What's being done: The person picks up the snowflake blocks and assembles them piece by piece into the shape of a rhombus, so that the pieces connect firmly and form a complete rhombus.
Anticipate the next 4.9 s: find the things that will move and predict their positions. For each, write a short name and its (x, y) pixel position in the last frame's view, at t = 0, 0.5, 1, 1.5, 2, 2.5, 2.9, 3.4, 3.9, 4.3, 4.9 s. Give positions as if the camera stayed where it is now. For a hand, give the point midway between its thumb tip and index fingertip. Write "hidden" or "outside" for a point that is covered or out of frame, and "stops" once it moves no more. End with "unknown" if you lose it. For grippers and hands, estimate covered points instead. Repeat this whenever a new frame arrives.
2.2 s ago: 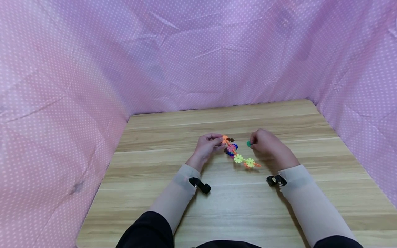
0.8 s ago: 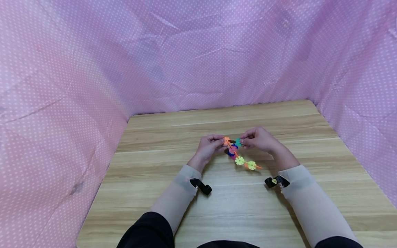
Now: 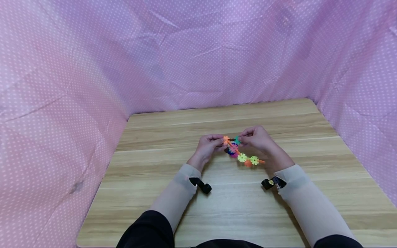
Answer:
multicolored snowflake block chain: (237, 152) (235, 154) (229, 149) (229, 149) (230, 150) (230, 148) (231, 149) (233, 153) (230, 151) stops
blue snowflake block: (234, 146) (234, 146) (234, 146) (245, 145) (246, 144) (239, 135) (238, 137) (238, 141) (237, 139) stops
left hand: (223, 139) (224, 140) (217, 136) (217, 135) (217, 135) (217, 135) (218, 136) (220, 137) (217, 136) stops
right hand: (238, 139) (238, 140) (235, 139) (245, 144) (245, 145) (239, 138) (237, 140) (237, 143) (238, 142) (235, 151) (239, 153)

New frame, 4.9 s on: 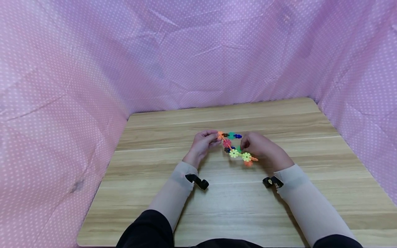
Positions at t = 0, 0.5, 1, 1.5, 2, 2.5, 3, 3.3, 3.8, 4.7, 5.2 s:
multicolored snowflake block chain: (230, 148) (230, 147) (228, 143) (229, 144) (229, 145) (230, 146) (231, 146) (234, 147) (233, 162) (231, 160) (233, 164)
teal snowflake block: (231, 136) (230, 134) (227, 131) (228, 132) (229, 133) (230, 133) (231, 133) (231, 133) (225, 150) (220, 151) (222, 154)
blue snowflake block: (238, 136) (237, 135) (233, 131) (234, 132) (235, 132) (236, 133) (236, 133) (236, 133) (230, 147) (224, 146) (227, 148)
light green snowflake block: (239, 149) (242, 146) (242, 132) (242, 131) (241, 133) (242, 133) (242, 134) (242, 132) (234, 144) (228, 142) (231, 145)
blue snowflake block: hidden hidden (232, 151) (232, 151) (232, 151) (232, 151) (232, 151) (232, 151) (232, 151) (240, 146) (243, 146)
left hand: (217, 134) (216, 134) (213, 132) (214, 132) (215, 133) (215, 133) (216, 134) (216, 135) (228, 141) (224, 141) (226, 144)
right hand: (240, 152) (242, 148) (243, 134) (244, 131) (243, 133) (243, 132) (243, 133) (243, 131) (235, 141) (241, 143) (243, 147)

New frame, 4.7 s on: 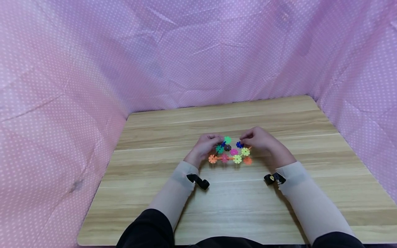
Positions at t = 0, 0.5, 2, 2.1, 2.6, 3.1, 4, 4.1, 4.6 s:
blue snowflake block: (239, 145) (242, 144) (234, 140) stops
magenta snowflake block: (234, 152) (234, 152) (234, 152) (234, 152) (234, 152) (234, 152) (246, 144) (246, 144) (243, 141)
right hand: (240, 141) (242, 146) (234, 140) (233, 141) (232, 142) (235, 146) (246, 144) (246, 145) (245, 139)

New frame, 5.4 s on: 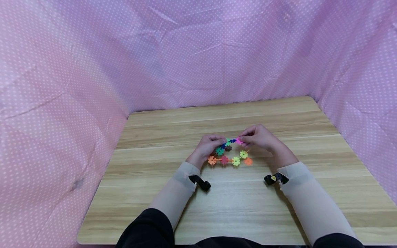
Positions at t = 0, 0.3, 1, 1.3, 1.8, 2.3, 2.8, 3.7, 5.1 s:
multicolored snowflake block chain: (230, 161) (229, 161) (224, 159) (224, 159) (226, 159) (227, 160) (227, 157) (227, 158) (225, 167)
teal snowflake block: (220, 151) (219, 152) (214, 149) (214, 148) (215, 150) (217, 150) (216, 149) (216, 149) (212, 162)
blue snowflake block: (223, 146) (223, 147) (217, 144) (217, 144) (219, 146) (220, 145) (219, 144) (219, 144) (215, 156)
light green snowflake block: (228, 143) (228, 144) (223, 141) (222, 141) (224, 142) (225, 142) (223, 141) (224, 141) (217, 151)
blue snowflake block: (233, 141) (233, 143) (228, 139) (227, 139) (229, 141) (230, 140) (228, 138) (228, 139) (221, 148)
magenta snowflake block: (239, 142) (239, 143) (234, 139) (233, 139) (236, 140) (236, 140) (234, 137) (234, 138) (226, 146)
brown snowflake block: (228, 148) (228, 148) (228, 148) (228, 148) (246, 146) (246, 144) (241, 135) (240, 136) (231, 142)
right hand: (240, 140) (238, 141) (235, 139) (233, 139) (246, 140) (248, 145) (243, 137) (240, 138) (248, 159)

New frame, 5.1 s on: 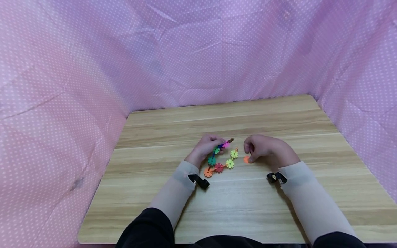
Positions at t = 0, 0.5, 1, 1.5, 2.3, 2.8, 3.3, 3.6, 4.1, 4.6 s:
multicolored snowflake block chain: (225, 166) (225, 166) (225, 166) (224, 166) (223, 166) (223, 165) (233, 168) (237, 170) stops
teal snowflake block: (212, 161) (212, 161) (212, 161) (212, 162) (210, 162) (209, 160) (220, 171) (225, 176) (224, 178) (227, 179)
blue snowflake block: (214, 155) (214, 155) (215, 156) (214, 157) (213, 156) (212, 154) (219, 165) (222, 170) stops
light green snowflake block: (216, 150) (217, 151) (218, 151) (217, 152) (215, 151) (215, 150) (218, 159) (219, 165) stops
blue snowflake block: (221, 147) (221, 147) (221, 148) (221, 148) (219, 148) (219, 147) (220, 155) (220, 160) stops
magenta snowflake block: (226, 145) (226, 145) (226, 146) (227, 146) (224, 147) (224, 145) (223, 151) (221, 155) stops
brown snowflake block: (230, 141) (231, 141) (231, 142) (231, 142) (229, 144) (228, 142) (226, 146) (223, 149) stops
orange snowflake block: (247, 159) (246, 147) (239, 140) (237, 140) (234, 142) (234, 140) (230, 142) (226, 146) stops
right hand: (248, 158) (246, 149) (240, 138) (236, 139) (234, 140) (234, 150) (232, 147) (229, 151) stops

